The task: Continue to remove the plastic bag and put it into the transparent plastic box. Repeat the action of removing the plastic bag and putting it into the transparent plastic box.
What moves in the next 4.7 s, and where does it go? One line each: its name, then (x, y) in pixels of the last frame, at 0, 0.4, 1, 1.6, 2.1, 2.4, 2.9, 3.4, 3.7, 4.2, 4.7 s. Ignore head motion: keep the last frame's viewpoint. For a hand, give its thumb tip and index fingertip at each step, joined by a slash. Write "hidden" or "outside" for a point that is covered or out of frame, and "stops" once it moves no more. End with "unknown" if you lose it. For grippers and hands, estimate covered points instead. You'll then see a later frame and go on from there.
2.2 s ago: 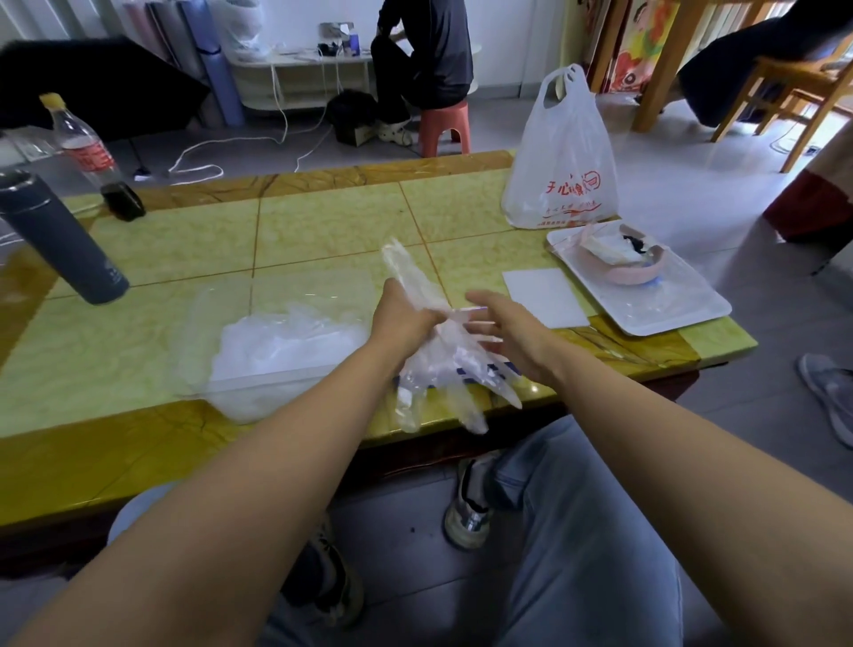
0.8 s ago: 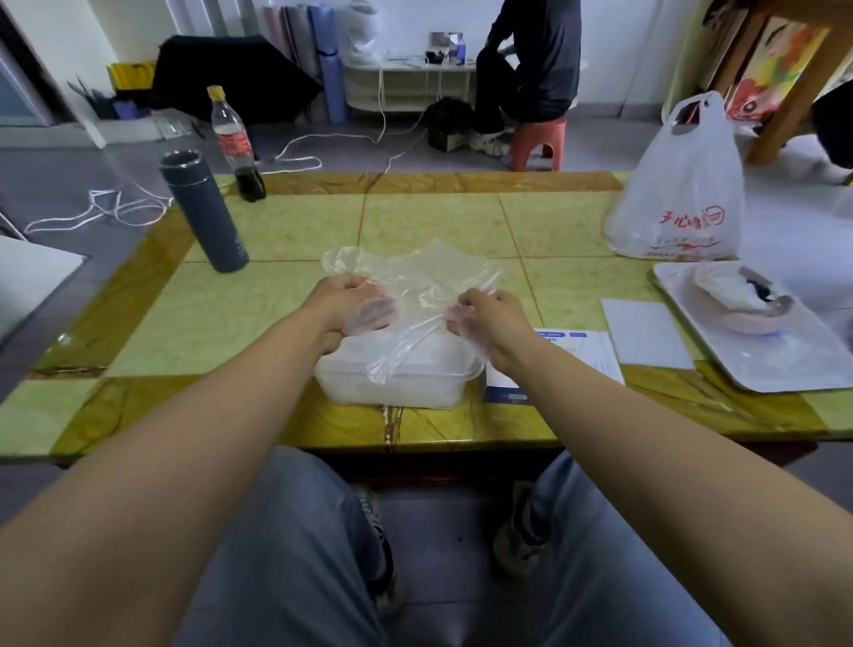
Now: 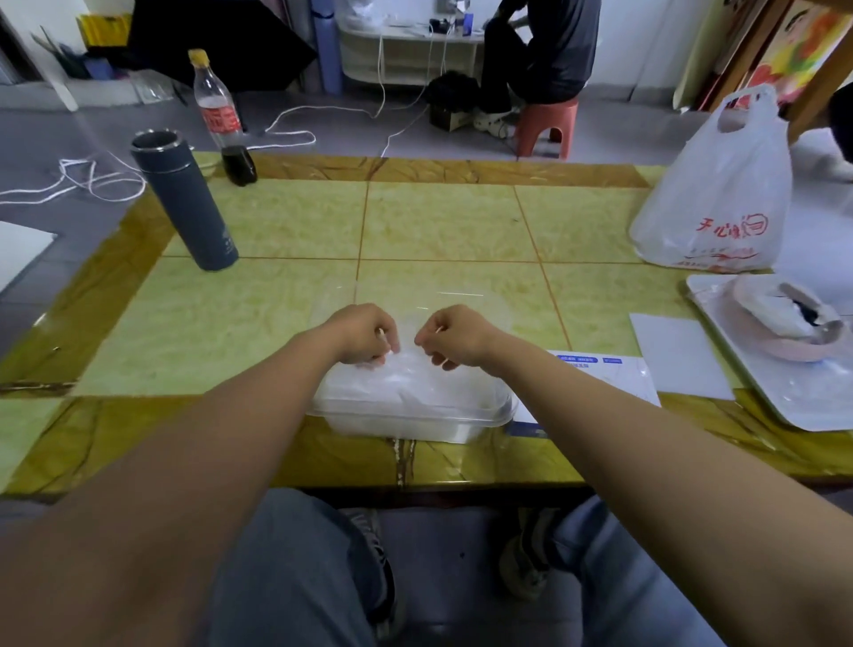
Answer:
clear disposable plastic glove: hidden hidden hidden hidden hidden hidden (601, 365) (599, 367) (625, 382) (636, 388) (572, 360)
left hand: (381, 343)/(395, 351) (368, 334)/(374, 310) (395, 382)/(390, 363) (385, 367)/(380, 352) (581, 383)/(571, 352) (582, 412)/(546, 355) (582, 411)/(547, 352) (580, 414)/(549, 357) (576, 410)/(547, 356) (577, 329)/(593, 396) (534, 320)/(543, 329)
right hand: (425, 338)/(422, 345) (425, 390)/(435, 368) (434, 383)/(427, 381) (430, 363)/(432, 357) (604, 368)/(594, 374) (592, 382)/(582, 377) (596, 363)/(600, 347) (594, 368)/(605, 362) (656, 350)/(640, 350) (650, 377)/(646, 367) (641, 352)/(624, 366)

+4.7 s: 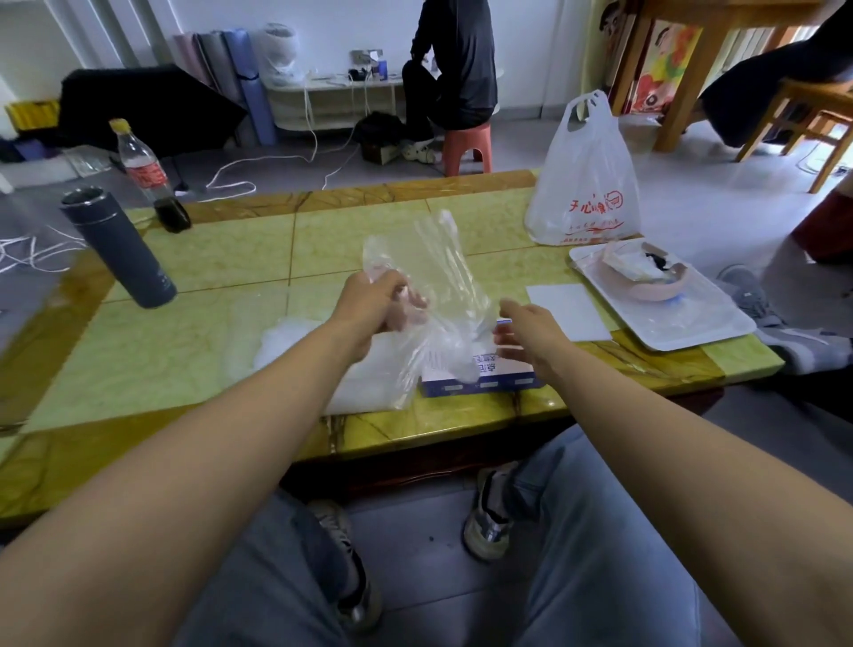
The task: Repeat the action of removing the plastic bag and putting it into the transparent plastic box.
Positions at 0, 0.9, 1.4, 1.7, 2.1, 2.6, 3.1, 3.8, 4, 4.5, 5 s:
clear disposable plastic glove: (429, 307) (335, 316) (339, 346) (333, 355) (338, 366) (351, 356) hidden hidden hidden hidden hidden
clear disposable plastic glove: hidden hidden hidden hidden hidden hidden hidden hidden hidden (469, 340) (488, 323)
left hand: (404, 286)/(406, 289) (324, 305)/(318, 287) (334, 371)/(301, 330) (320, 330)/(318, 327) (322, 378)/(306, 353) (316, 324)/(313, 333) (482, 369)/(452, 333) (478, 370)/(451, 334) (480, 371)/(453, 335) (471, 373)/(451, 333) (478, 373)/(450, 333)
right hand: (502, 302)/(496, 317) (379, 301)/(372, 302) (355, 298)/(350, 271) (355, 351)/(352, 351) (366, 372)/(377, 340) (359, 303)/(347, 304) (488, 356)/(486, 342) (470, 354)/(478, 348) (480, 351)/(478, 350) (469, 339)/(475, 336) (510, 288)/(516, 317)

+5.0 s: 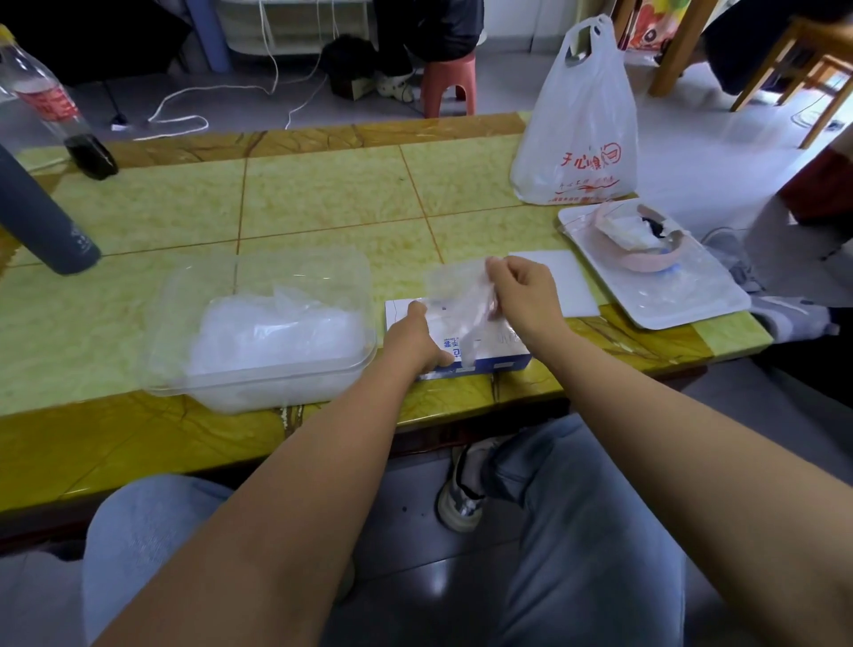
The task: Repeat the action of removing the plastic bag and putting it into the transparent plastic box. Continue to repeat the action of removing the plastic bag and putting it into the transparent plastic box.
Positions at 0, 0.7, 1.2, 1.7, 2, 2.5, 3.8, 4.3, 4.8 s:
clear disposable plastic glove: (464, 304) (447, 293) (311, 325) (284, 314) (300, 333) (294, 344) hidden hidden hidden
left hand: (451, 357)/(422, 309) (404, 280)/(396, 286) (255, 290)/(245, 283) (271, 302)/(270, 284) (286, 350)/(271, 318) (280, 367)/(262, 314) (447, 348)/(410, 305) stops
right hand: (490, 263)/(496, 298) (495, 293)/(467, 297) (354, 288)/(360, 261) (338, 290)/(328, 269) (308, 276)/(305, 239) (313, 356)/(327, 318) (462, 324)/(465, 325) (452, 308)/(461, 306) (464, 299)/(472, 323)

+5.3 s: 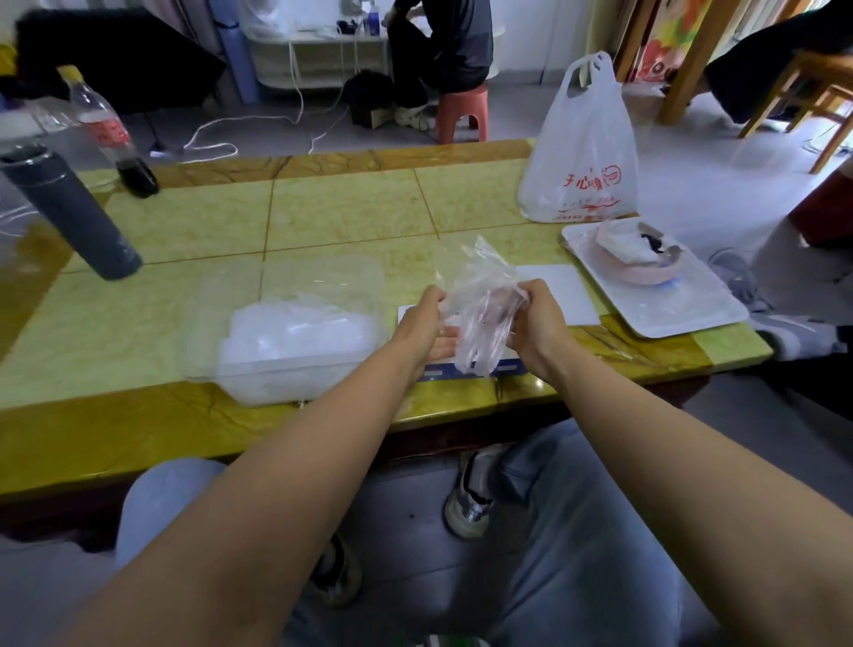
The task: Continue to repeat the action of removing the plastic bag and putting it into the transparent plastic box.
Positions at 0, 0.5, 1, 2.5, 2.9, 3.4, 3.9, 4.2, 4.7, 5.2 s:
clear disposable plastic glove: (480, 300) (416, 325) (309, 344) (306, 328) (306, 336) (316, 344) (335, 332) hidden hidden hidden
left hand: (447, 295)/(455, 318) (379, 278)/(370, 279) (313, 283)/(313, 272) (305, 352)/(290, 307) (293, 332)/(297, 307) (286, 373)/(287, 321) (347, 270)/(352, 263) (445, 322)/(437, 299) (457, 348)/(428, 314) (460, 354)/(427, 310)
right hand: (513, 290)/(494, 295) (474, 311)/(448, 321) (342, 296)/(340, 295) (329, 327)/(346, 288) (330, 337)/(328, 344) (333, 366)/(350, 321) (372, 263)/(356, 267) (478, 319)/(472, 322) (475, 319)/(474, 334) (459, 323)/(465, 328)

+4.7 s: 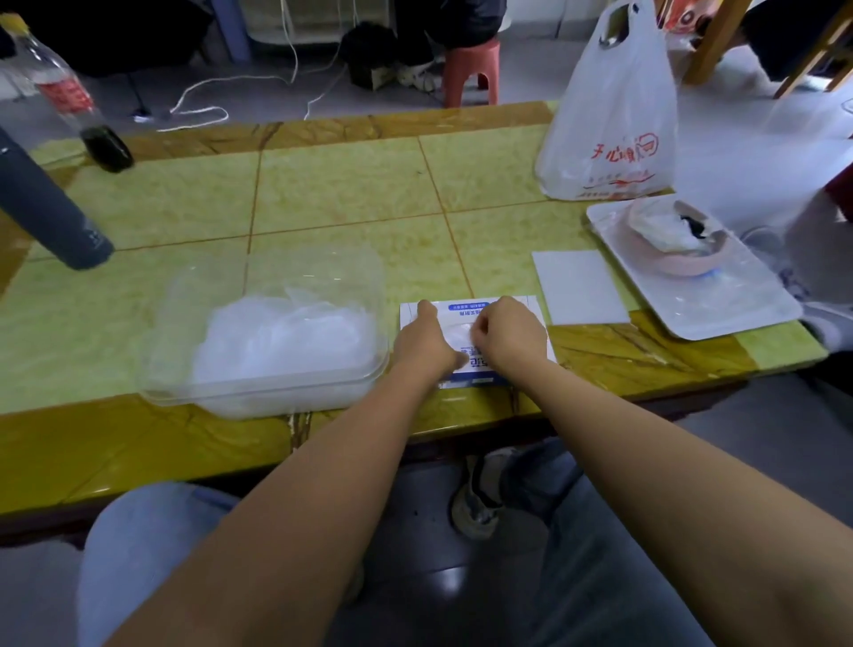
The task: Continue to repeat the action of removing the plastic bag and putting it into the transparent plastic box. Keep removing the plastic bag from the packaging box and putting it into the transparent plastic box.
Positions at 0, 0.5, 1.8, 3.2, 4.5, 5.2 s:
clear disposable plastic glove: hidden (463, 329) (414, 297) (295, 311) (294, 345) hidden
left hand: (467, 354)/(434, 313) (471, 362)/(433, 308) (403, 270)/(409, 266) (271, 280)/(272, 256) (263, 360)/(258, 340) (466, 347)/(438, 319)
right hand: (487, 319)/(486, 336) (470, 325)/(476, 331) (470, 239)/(452, 259) (339, 306)/(335, 258) (318, 342)/(330, 328) (485, 333)/(487, 319)

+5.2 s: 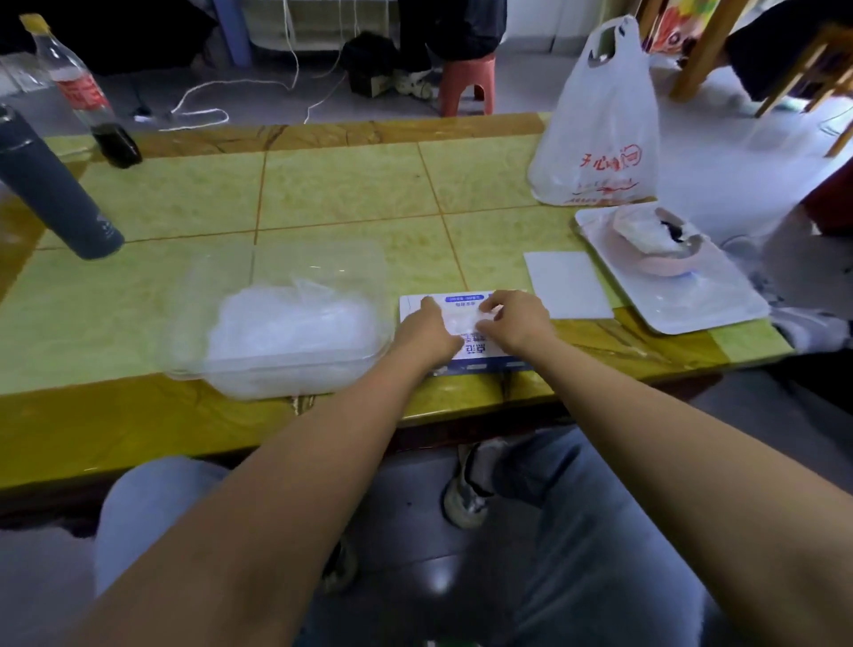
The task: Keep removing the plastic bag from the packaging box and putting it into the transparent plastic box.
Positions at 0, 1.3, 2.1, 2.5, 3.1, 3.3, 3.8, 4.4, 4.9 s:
clear disposable plastic glove: (464, 317) (491, 317) (381, 299) (265, 278) (284, 287) (300, 301) (293, 334) (301, 333) (317, 322)
left hand: (461, 335)/(435, 310) (449, 340)/(434, 301) (367, 274)/(368, 280) (224, 232)/(236, 259) (246, 299)/(245, 268) (257, 304)/(267, 278) (268, 290)/(277, 282) (274, 367)/(264, 319) (325, 253)/(330, 261)
right hand: (479, 323)/(481, 310) (524, 300)/(520, 308) (434, 270)/(426, 246) (321, 211)/(315, 241) (329, 270)/(353, 231) (315, 238)/(300, 226) (327, 352)/(314, 327) (335, 358)/(343, 300) (384, 258)/(372, 261)

